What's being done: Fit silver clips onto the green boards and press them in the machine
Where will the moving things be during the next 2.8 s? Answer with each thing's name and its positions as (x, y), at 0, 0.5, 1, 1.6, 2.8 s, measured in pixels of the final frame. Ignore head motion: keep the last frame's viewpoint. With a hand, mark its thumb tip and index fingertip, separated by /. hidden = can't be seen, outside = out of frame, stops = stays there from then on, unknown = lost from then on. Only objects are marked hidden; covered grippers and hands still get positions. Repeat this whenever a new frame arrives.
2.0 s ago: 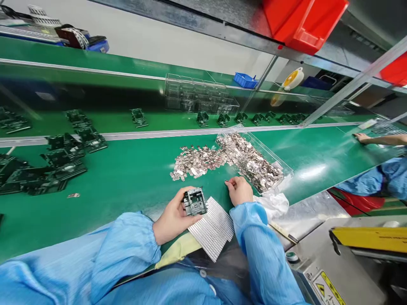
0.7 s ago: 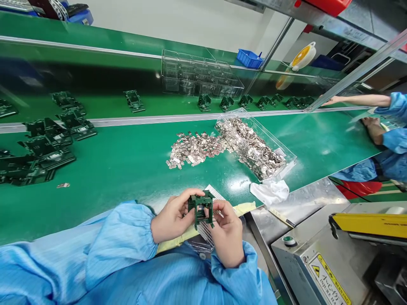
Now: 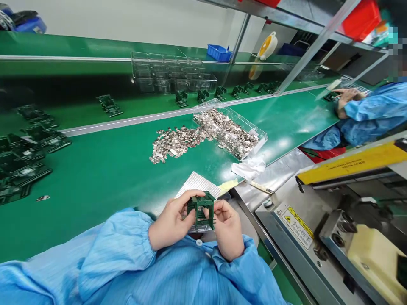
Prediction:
green board: (202, 211) (209, 186) (209, 184) (211, 193) outside
left hand: (199, 212)/(204, 196) (211, 190)/(209, 176) (210, 188)/(208, 175) (209, 197)/(211, 181) outside
right hand: (206, 210)/(211, 213) (213, 201)/(208, 211) (207, 209)/(208, 219) (213, 197)/(212, 196) outside

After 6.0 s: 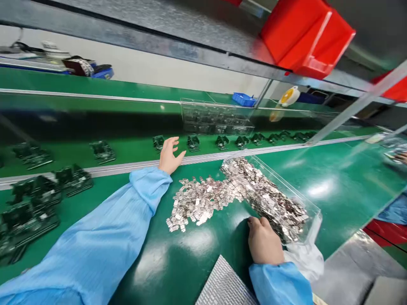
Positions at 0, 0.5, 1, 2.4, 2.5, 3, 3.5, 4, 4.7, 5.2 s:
green board: (158, 142) (161, 143) outside outside outside outside outside outside outside hidden
left hand: (182, 153)/(175, 139) (170, 154)/(159, 138) outside/(219, 293) outside outside outside/(248, 288) outside/(244, 279) outside/(254, 301) outside unknown
right hand: (252, 222)/(249, 221) (258, 254)/(255, 246) outside outside outside outside outside outside outside unknown

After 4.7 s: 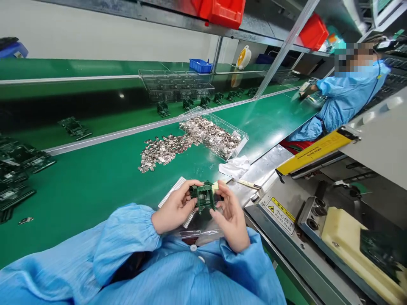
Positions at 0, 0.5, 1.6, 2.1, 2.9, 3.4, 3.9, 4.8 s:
green board: (385, 252) (385, 252) (249, 224) (249, 221) (145, 109) (152, 109) stops
green board: (203, 197) outside (377, 252) stops
green board: (75, 128) (75, 128) (75, 128) (75, 128) (75, 128) (77, 112) (99, 105) (175, 185)
left hand: (200, 200)/(203, 187) (376, 272)/(391, 232) (250, 240)/(265, 219) (243, 227)/(257, 217) (149, 114)/(137, 102) (107, 130)/(70, 115) (131, 128)/(111, 120) (190, 194)/(178, 182)
right hand: (209, 207)/(216, 188) outside unknown

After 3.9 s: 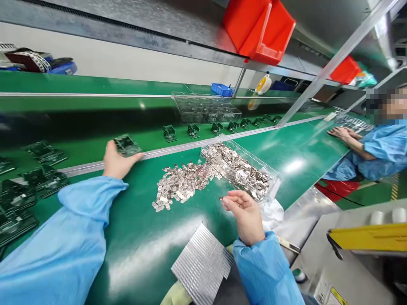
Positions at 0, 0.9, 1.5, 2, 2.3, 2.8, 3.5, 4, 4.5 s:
green board: (127, 146) (202, 257) (216, 269) (221, 279) (219, 276) (217, 282) (214, 255) (219, 257) (221, 260)
left hand: (151, 158)/(133, 147) (215, 269)/(200, 245) (225, 290)/(215, 246) (222, 286)/(219, 255) (219, 279)/(218, 255) (219, 284)/(218, 259) (218, 260)/(210, 236) (221, 261)/(216, 237) (222, 263)/(217, 241)
right hand: (223, 197)/(228, 193) (220, 297)/(209, 273) (231, 286)/(228, 284) (224, 276)/(221, 279) (224, 274)/(224, 274) (223, 282)/(229, 284) (241, 283)/(228, 280) (224, 278)/(217, 292) (228, 293)/(226, 296)

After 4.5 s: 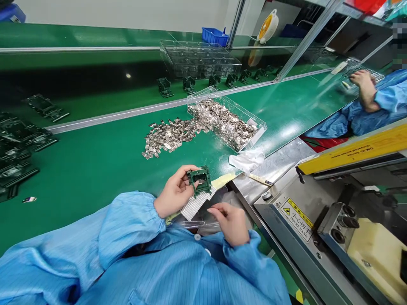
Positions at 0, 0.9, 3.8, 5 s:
green board: outside outside (149, 88) (160, 87)
green board: (200, 180) (207, 197) hidden hidden
green board: (46, 108) (46, 108) (46, 108) (80, 155)
left hand: (201, 184)/(199, 171) (201, 202)/(206, 188) (153, 89)/(138, 78) (129, 163)/(91, 136)
right hand: (210, 208)/(209, 211) (209, 200)/(213, 200) (208, 156)/(208, 155) unknown

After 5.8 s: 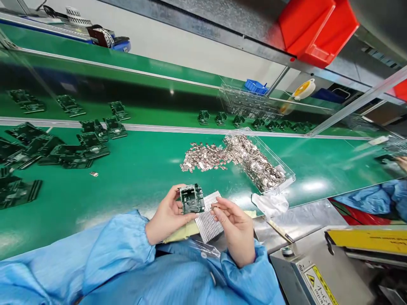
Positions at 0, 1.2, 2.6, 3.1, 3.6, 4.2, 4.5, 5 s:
green board: (191, 200) (193, 207) (221, 232) (224, 215) (226, 200) (233, 217) (235, 222) (272, 284)
left hand: (199, 216)/(189, 191) (194, 219)/(191, 196) (217, 236)/(224, 223) unknown
right hand: (215, 209)/(214, 201) (207, 214)/(204, 214) (228, 236)/(234, 241) (218, 223)/(215, 236) (224, 238)/(220, 256) (239, 225)/(237, 225) (237, 222)/(236, 229) outside/(309, 286)

